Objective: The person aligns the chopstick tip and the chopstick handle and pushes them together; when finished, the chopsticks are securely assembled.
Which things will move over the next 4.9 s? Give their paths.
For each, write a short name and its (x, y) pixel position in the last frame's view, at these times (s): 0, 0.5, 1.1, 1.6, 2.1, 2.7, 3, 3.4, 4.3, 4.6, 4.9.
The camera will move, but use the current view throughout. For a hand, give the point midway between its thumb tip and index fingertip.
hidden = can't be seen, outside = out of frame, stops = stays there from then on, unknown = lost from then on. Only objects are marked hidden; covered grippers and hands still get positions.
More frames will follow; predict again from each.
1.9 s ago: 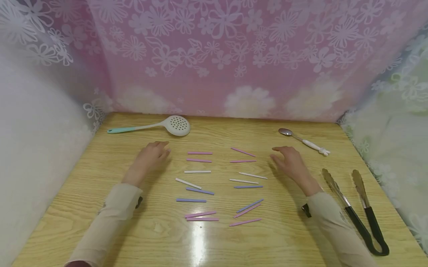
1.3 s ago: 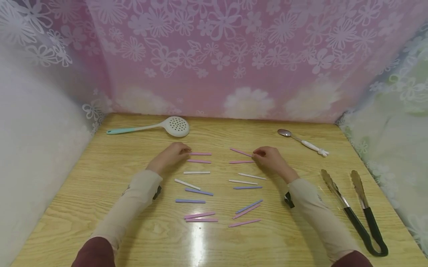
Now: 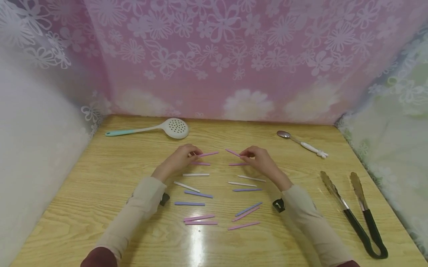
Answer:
right hand: (245, 157) (240, 159) (240, 157) (238, 159) (237, 160) (236, 159) (240, 155) stops

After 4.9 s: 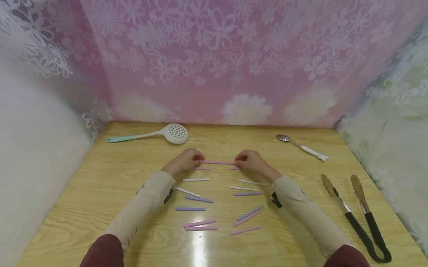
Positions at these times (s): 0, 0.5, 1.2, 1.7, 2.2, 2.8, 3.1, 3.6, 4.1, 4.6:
pink chopstick handle: (200, 169) (200, 169) (200, 169) (205, 165) (209, 163) (208, 167) (208, 167) (210, 165) (208, 160) (207, 165)
pink chopstick tip: (235, 169) (235, 169) (235, 169) (235, 165) (233, 165) (233, 167) (233, 166) (234, 165) (232, 161) (232, 166)
left hand: (208, 161) (198, 160) (198, 168) (204, 165) (208, 164) (210, 166) (211, 166) (214, 164) (211, 160) (208, 165)
right hand: (240, 162) (251, 164) (250, 170) (245, 167) (242, 167) (238, 167) (238, 167) (241, 166) (240, 162) (242, 167)

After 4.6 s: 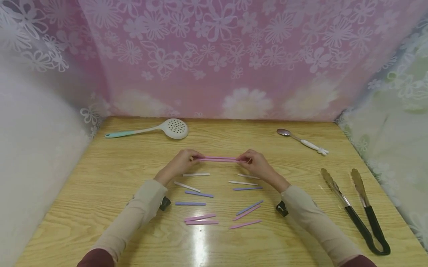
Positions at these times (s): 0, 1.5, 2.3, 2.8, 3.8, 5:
white chopstick handle: (197, 174) (197, 174) (197, 174) (197, 174) (203, 171) (207, 172)
white chopstick tip: (251, 177) (251, 177) (251, 177) (251, 177) (244, 173) (234, 171)
left hand: (208, 160) (206, 163) (203, 161) (197, 173) (203, 172) (210, 172)
right hand: (242, 162) (241, 165) (254, 163) (257, 175) (250, 174) (242, 173)

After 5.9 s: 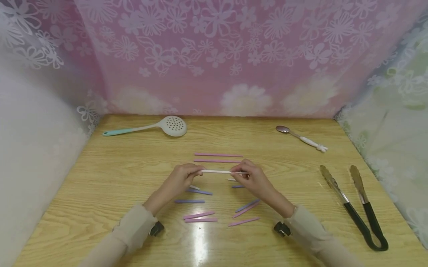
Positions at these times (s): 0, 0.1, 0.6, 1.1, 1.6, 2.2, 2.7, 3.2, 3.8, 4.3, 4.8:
white chopstick tip: (232, 179) (232, 179) (232, 179) (232, 179) (232, 179) (232, 179) (232, 179) (232, 179) (232, 179) (242, 181) (245, 177)
left hand: (207, 171) (207, 171) (205, 169) (205, 164) (203, 167) (203, 169) (204, 169) (199, 168) (194, 179) stops
right hand: (235, 174) (235, 175) (234, 172) (242, 166) (241, 168) (241, 170) (241, 170) (246, 170) (250, 178) stops

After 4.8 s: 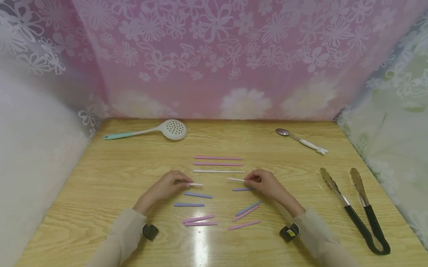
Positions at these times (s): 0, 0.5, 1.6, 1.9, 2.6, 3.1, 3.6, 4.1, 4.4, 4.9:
white chopstick handle: (191, 184) (202, 181) (207, 182) (208, 184) (207, 182) (207, 179) stops
white chopstick tip: (241, 180) (231, 182) (234, 183) (234, 185) (234, 183) (235, 180) stops
left hand: (196, 184) (207, 182) (213, 183) (213, 185) (212, 184) (206, 179) stops
right hand: (249, 182) (242, 185) (236, 185) (236, 188) (239, 184) (244, 181) stops

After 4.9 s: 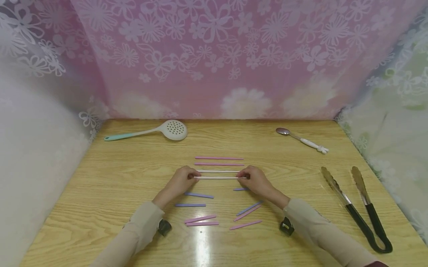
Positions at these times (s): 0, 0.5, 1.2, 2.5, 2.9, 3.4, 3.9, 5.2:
blue chopstick handle: (199, 196) (199, 196) (199, 196) (209, 187) stops
left hand: (205, 178) (202, 178) (203, 194) (211, 187) (211, 187) (213, 187) (212, 187) (206, 184)
right hand: (242, 179) (245, 178) (252, 189) (243, 189) (243, 188) (240, 188) (239, 189) (242, 186)

